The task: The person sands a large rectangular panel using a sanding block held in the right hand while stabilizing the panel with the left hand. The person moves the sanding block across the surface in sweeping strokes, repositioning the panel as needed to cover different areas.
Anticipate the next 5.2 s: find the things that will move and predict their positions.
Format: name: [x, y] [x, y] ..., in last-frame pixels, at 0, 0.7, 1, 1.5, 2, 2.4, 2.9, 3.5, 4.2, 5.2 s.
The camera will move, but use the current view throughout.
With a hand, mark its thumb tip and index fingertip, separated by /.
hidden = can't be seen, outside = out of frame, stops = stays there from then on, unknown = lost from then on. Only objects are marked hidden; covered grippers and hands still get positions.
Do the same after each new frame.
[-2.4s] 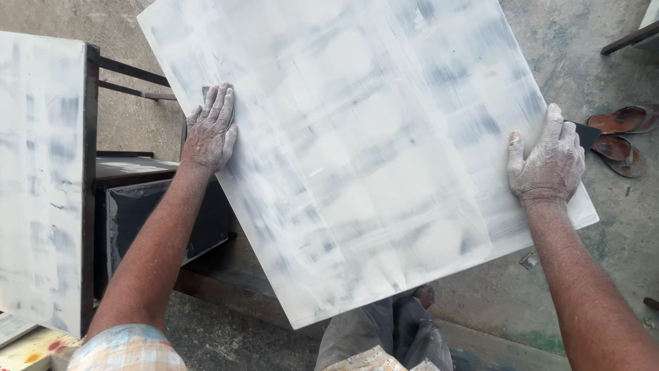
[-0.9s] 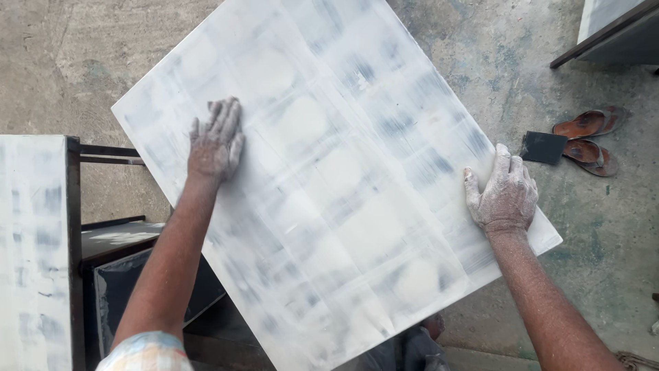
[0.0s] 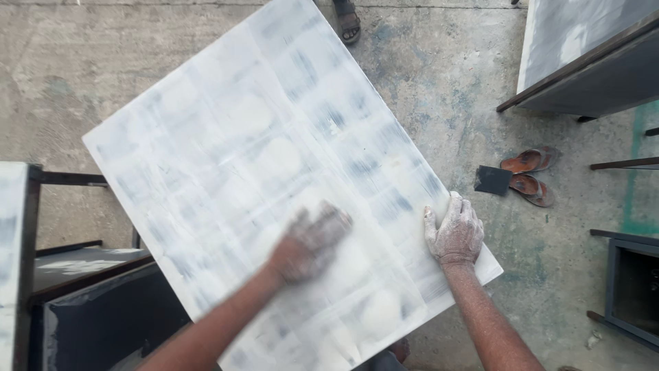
small dark sanding block: [329, 221] [259, 89] [348, 211] [348, 198] [348, 203] [389, 274] [399, 268] [319, 114] [324, 138] [422, 242]
left hand: [328, 254]/[343, 228] [290, 130]/[282, 97] [337, 240]/[357, 213] [339, 227]/[362, 203] [338, 231]/[359, 204] [374, 274]/[394, 249] [391, 279]/[411, 258] [326, 145]/[338, 117] [332, 171]/[339, 136] [421, 262]/[441, 233]
right hand: [429, 210]/[456, 194] [428, 209]/[454, 194] [426, 212]/[453, 194] [426, 211]/[453, 194] [425, 211]/[451, 194] [426, 211]/[452, 195] [429, 215]/[450, 198] [429, 215]/[451, 196] [428, 212]/[452, 195] [469, 221]/[467, 232]

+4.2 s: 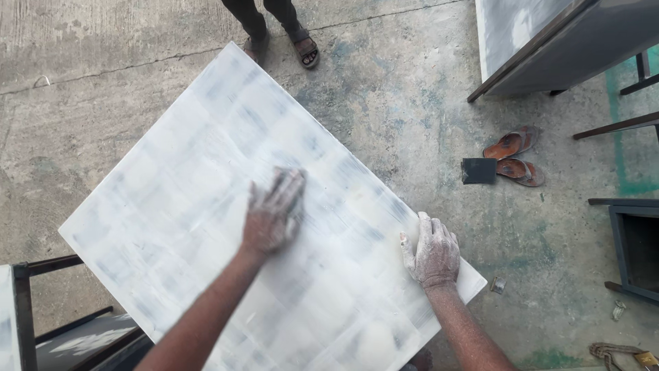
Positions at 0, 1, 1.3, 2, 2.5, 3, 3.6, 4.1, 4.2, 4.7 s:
small dark sanding block: [287, 183] [402, 269] [261, 107] [422, 248] [405, 250] [369, 234] [395, 304] [393, 367] [389, 365] [429, 270]
left hand: [302, 214]/[301, 178] [405, 289]/[419, 256] [292, 129]/[273, 98] [420, 268]/[435, 240] [399, 267]/[418, 241] [373, 266]/[388, 235] [383, 324]/[390, 312] [377, 367]/[383, 364] [376, 370]/[383, 367] [237, 345]/[214, 340]
right hand: [404, 235]/[423, 213] [447, 235]/[449, 246] [447, 235]/[450, 246] [449, 240]/[449, 250] [447, 245]/[449, 255] [446, 241]/[453, 253] [461, 257]/[464, 242] outside/[403, 347] outside/[397, 346] [430, 298]/[414, 265]

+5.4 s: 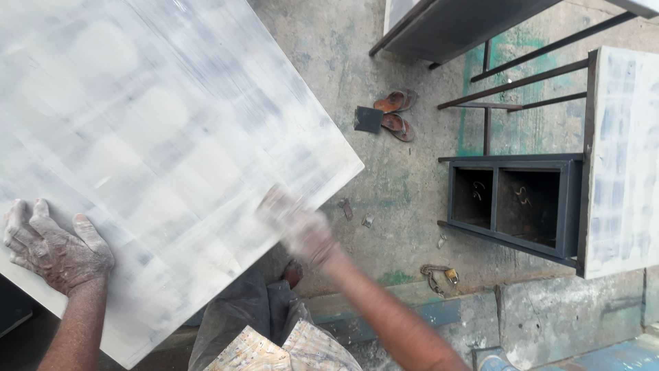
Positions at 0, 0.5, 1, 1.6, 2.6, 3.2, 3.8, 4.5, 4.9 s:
small dark sanding block: [276, 205] [361, 165] [322, 199] [147, 349] [163, 342] [235, 254] [236, 245] [275, 208] [305, 201]
left hand: [81, 223]/[42, 212] [79, 223]/[42, 212] [82, 218]/[40, 205] [94, 218]/[50, 209] [62, 249]/[12, 234] [54, 253]/[1, 243] [48, 256]/outside [48, 259]/[4, 248] [51, 259]/[11, 250]
right hand: [284, 219]/[258, 207] [332, 186]/[321, 168] [317, 222]/[310, 197] [182, 336]/[166, 321] [170, 354]/[147, 356] [229, 283]/[212, 264] [234, 271]/[212, 257] [275, 227]/[256, 209] [309, 209]/[293, 192]

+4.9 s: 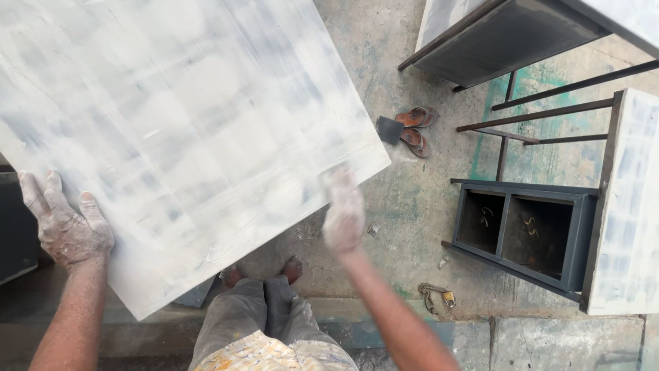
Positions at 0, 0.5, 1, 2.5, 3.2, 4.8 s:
small dark sanding block: [337, 180] [320, 198] [282, 123] [306, 152] outside outside
left hand: [85, 199]/[53, 182] [83, 204]/[52, 185] [87, 197]/[48, 179] [234, 171]/[197, 156] [223, 150]/[185, 161] [219, 139]/[185, 148]
right hand: [339, 189]/[327, 170] [317, 198]/[317, 176] [285, 140]/[282, 111] [315, 147]/[288, 153] outside outside

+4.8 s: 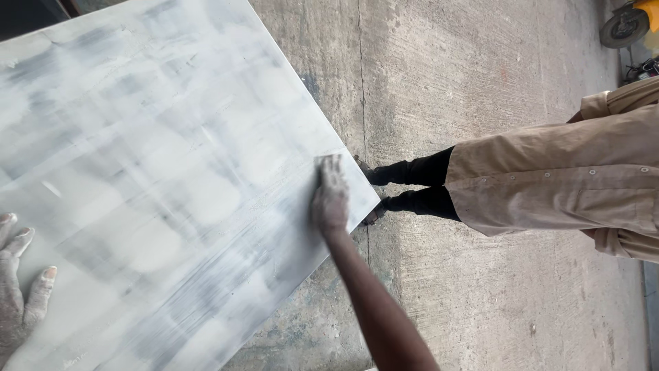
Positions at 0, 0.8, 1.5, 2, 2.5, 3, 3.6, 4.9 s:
small dark sanding block: [328, 168] [137, 213] [271, 68] [195, 99] [8, 201] outside [73, 150] outside
left hand: [51, 260]/[22, 225] outside unknown
right hand: [311, 188]/[306, 164] [169, 235]/[142, 217] [246, 98]/[239, 70] [218, 116]/[208, 78] [69, 214]/[35, 174] [32, 227]/outside [65, 192]/[45, 159] outside

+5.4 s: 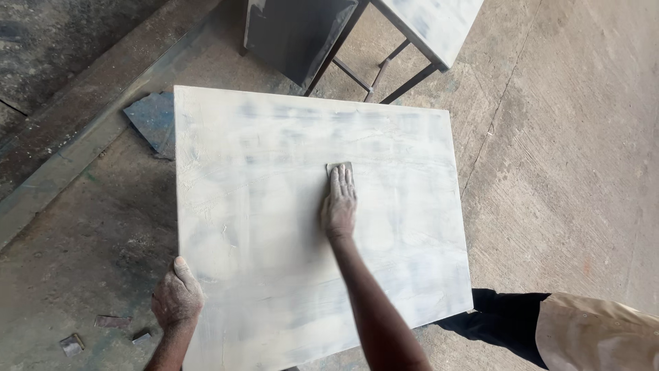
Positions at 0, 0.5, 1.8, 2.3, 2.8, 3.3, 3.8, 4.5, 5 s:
small dark sanding block: [340, 173] [206, 253] [219, 175] [238, 273] [228, 177] [235, 248] [230, 197] [265, 196] [279, 191]
left hand: [181, 261]/[183, 271] [175, 264]/[163, 255] [216, 218]/[239, 198] [225, 279]/[252, 250] [214, 231]/[242, 206] [223, 249]/[247, 230] [214, 243]/[241, 221] [248, 241]/[270, 227] [276, 222]/[297, 204]
right hand: [327, 197]/[325, 175] [260, 250]/[239, 224] [371, 271]/[388, 255] stops

